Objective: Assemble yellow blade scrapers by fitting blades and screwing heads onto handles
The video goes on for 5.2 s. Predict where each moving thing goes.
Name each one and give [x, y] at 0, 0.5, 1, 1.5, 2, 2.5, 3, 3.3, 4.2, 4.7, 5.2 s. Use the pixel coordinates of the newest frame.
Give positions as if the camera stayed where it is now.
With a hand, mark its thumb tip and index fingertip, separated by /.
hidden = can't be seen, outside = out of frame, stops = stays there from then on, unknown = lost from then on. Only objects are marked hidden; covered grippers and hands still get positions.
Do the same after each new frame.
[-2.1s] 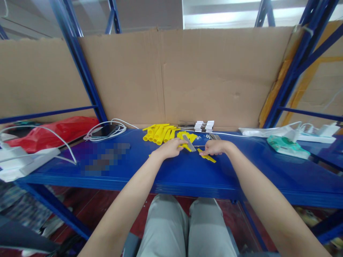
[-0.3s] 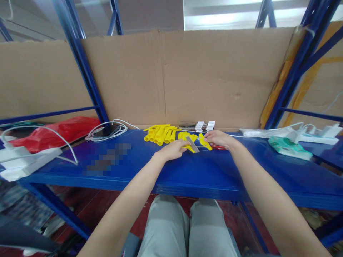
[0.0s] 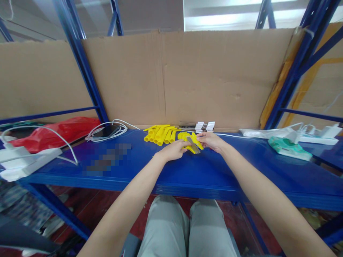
yellow scraper head plate: [197, 141] [189, 141] [188, 142] [187, 142] [186, 141] [186, 142] [186, 142] [186, 143] stops
right hand: [196, 140]/[195, 138] [189, 143]/[189, 144] [188, 141]/[190, 147] [190, 141]/[189, 144] [190, 141]/[190, 141] [190, 143]/[188, 142] [189, 142]/[186, 139] [190, 143]/[186, 138] [190, 144]/[189, 143] [191, 145]/[189, 143] [191, 145]/[189, 147]

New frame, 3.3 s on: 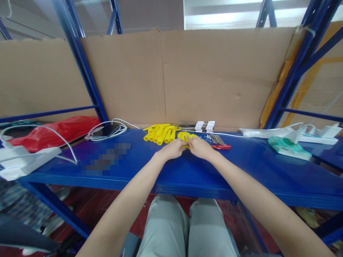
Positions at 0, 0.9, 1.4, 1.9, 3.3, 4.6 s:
yellow scraper head plate: [186, 142] [186, 143] [186, 143] [187, 145] [195, 147] [193, 147]
right hand: [189, 143]/[186, 138] [190, 143]/[188, 142] [191, 144]/[188, 142] [190, 145]/[188, 146] [192, 143]/[194, 142] [192, 146]/[193, 145]

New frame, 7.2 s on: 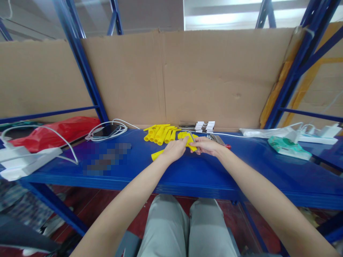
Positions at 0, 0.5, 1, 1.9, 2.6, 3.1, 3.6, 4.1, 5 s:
yellow scraper handle with blade: [161, 153] [160, 152] [175, 145] [175, 153] [177, 154] stops
yellow scraper head plate: [191, 143] [191, 142] [183, 122] [181, 133] [184, 134] stops
small metal screw: hidden hidden hidden hidden hidden hidden [203, 132] [192, 133] [189, 136]
left hand: [183, 146]/[188, 137] [184, 144]/[187, 135] [186, 130]/[184, 132] [185, 137]/[184, 136] [190, 140]/[187, 139] stops
right hand: [187, 145]/[189, 146] [186, 143]/[188, 143] [209, 131]/[209, 134] [211, 137]/[210, 138] [212, 142]/[210, 143] [211, 143]/[209, 145] [204, 134]/[203, 135] [191, 134]/[193, 135] [190, 136]/[190, 138]

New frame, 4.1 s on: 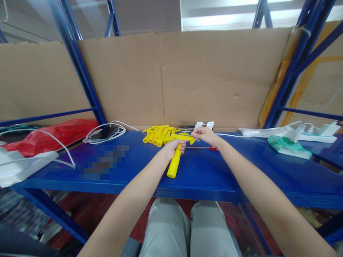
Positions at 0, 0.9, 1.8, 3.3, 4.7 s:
right hand: [190, 135]/[193, 136] [189, 137]/[190, 139] [189, 138]/[190, 139] [187, 139]/[188, 137] [198, 136]/[196, 138]

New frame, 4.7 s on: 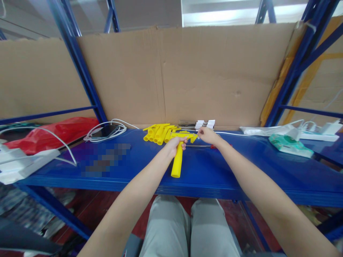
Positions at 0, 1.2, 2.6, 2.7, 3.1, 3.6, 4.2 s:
yellow scraper head plate: [182, 135] [174, 133] stops
red-handled screwdriver: [208, 146] [209, 145] [213, 137] stops
left hand: [187, 139]/[186, 137] [180, 135]/[180, 133] [181, 140]/[182, 138] unknown
right hand: [199, 134]/[197, 136] [210, 148]/[211, 147] [216, 138]/[219, 139] [216, 139]/[219, 139] [216, 139]/[218, 139] [216, 139]/[218, 139] [216, 137]/[216, 136]

